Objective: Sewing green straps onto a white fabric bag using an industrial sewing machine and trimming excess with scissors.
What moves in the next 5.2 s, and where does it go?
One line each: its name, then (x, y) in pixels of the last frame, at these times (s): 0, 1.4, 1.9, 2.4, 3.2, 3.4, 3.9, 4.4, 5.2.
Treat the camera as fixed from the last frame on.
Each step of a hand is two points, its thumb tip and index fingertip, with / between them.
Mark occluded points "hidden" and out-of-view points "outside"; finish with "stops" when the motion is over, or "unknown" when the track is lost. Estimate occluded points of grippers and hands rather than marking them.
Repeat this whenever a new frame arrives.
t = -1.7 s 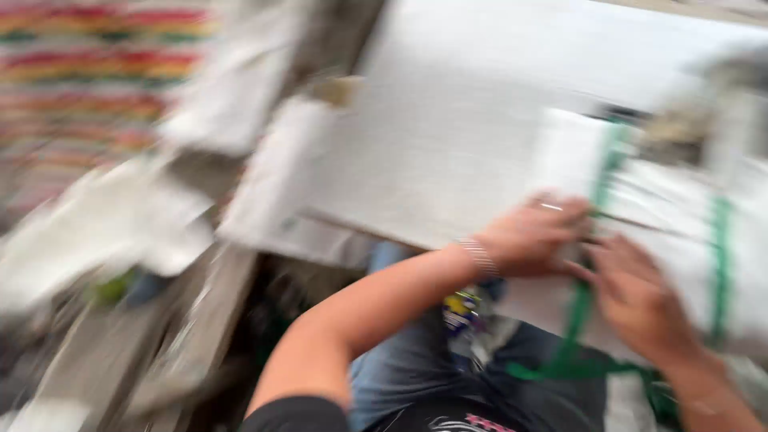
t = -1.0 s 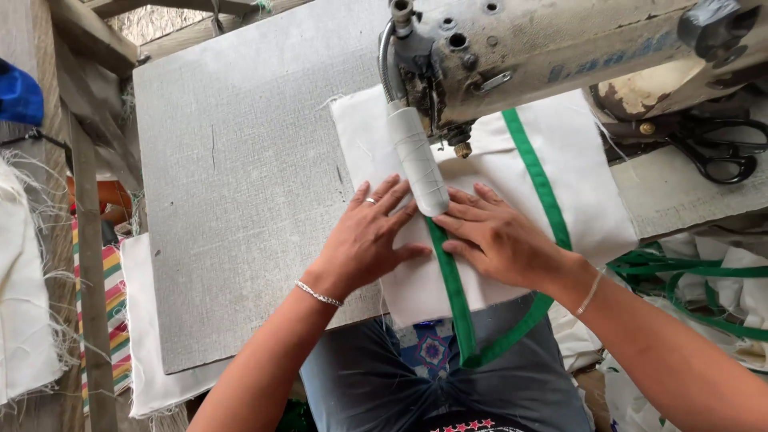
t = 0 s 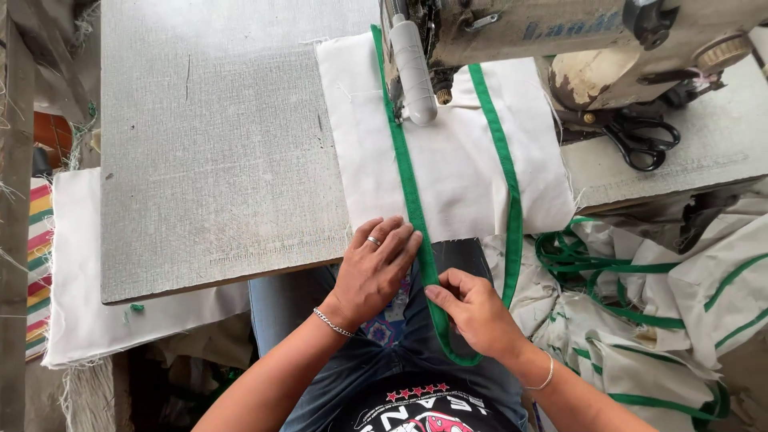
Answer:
white fabric bag panel with green straps: (446, 146) (454, 144) (454, 139) (439, 82) (346, 208) (389, 222) (366, 221) (361, 220) (360, 215)
left hand: (408, 248)/(419, 233) (412, 249)/(418, 244) (409, 271)/(417, 232) (390, 187)/(402, 154) (379, 199)/(362, 185) (388, 205)/(389, 165) (406, 187)/(406, 140) (406, 191)/(399, 143) (405, 185)/(399, 132)
right hand: (428, 288)/(442, 302) (436, 261)/(420, 247) (441, 255)/(424, 241) (418, 171)/(410, 157) (506, 219)/(488, 208) (438, 213)/(429, 180) (412, 239)/(414, 198) (414, 241)/(414, 202) (411, 232)/(411, 193)

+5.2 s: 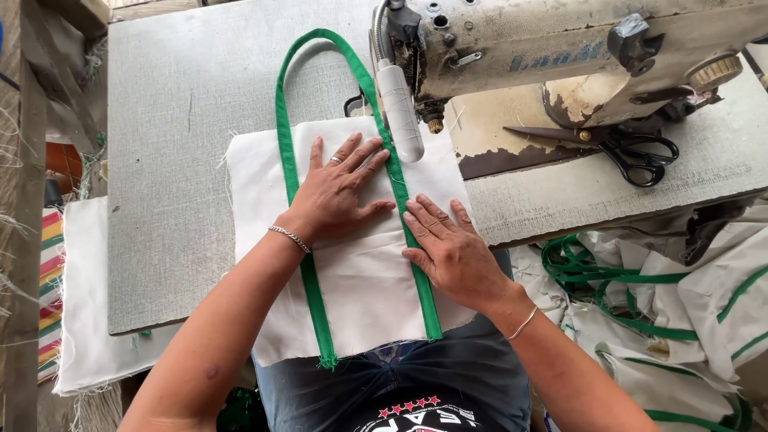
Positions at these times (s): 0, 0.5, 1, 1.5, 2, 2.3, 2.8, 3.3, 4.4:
white fabric bag panel with green straps: (350, 238) (352, 232) (342, 204) (341, 174) (336, 126) (319, 73) (302, 62) (214, 211) (227, 289)
black-handled scissors: (605, 142) (605, 142) (605, 142) (605, 142) (605, 142) (605, 142) (604, 139) (605, 132) (432, 324)
left hand: (395, 207)/(388, 154) (392, 203)/(389, 154) (394, 255)/(406, 223) (396, 275)/(407, 247) (383, 225)/(396, 202) (372, 172)/(386, 148) (364, 140)/(379, 122) (321, 187)/(309, 160) (335, 309)/(332, 260)
right hand: (401, 254)/(401, 215) (400, 247)/(401, 212) (408, 247)/(405, 218) (416, 265)/(407, 240) (403, 225)/(406, 200) (408, 184)/(408, 162) (620, 156)/(637, 144) (638, 171)/(633, 138) (438, 374)/(457, 369)

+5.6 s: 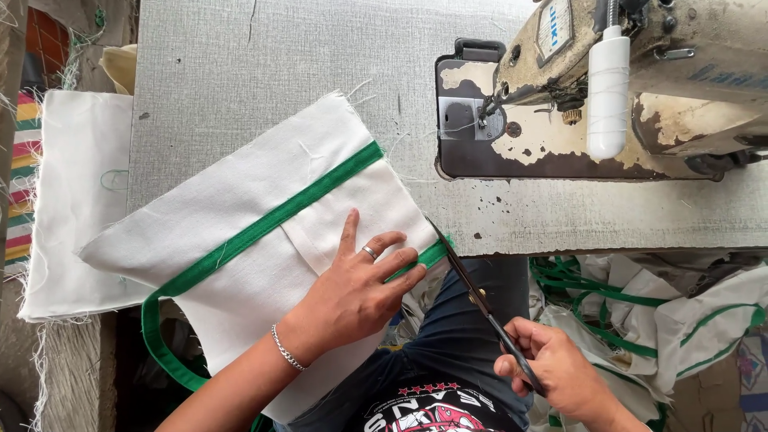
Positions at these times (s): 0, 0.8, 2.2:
white fabric bag panel with green straps: (276, 250) (304, 283) (317, 204)
black-handled scissors: (486, 312) (452, 289) (618, 147)
left hand: (397, 283)/(420, 270) (413, 361)/(434, 353) (432, 194)/(424, 142)
right hand: (491, 359)/(508, 359) (453, 322)/(463, 332) (615, 188)/(634, 185)

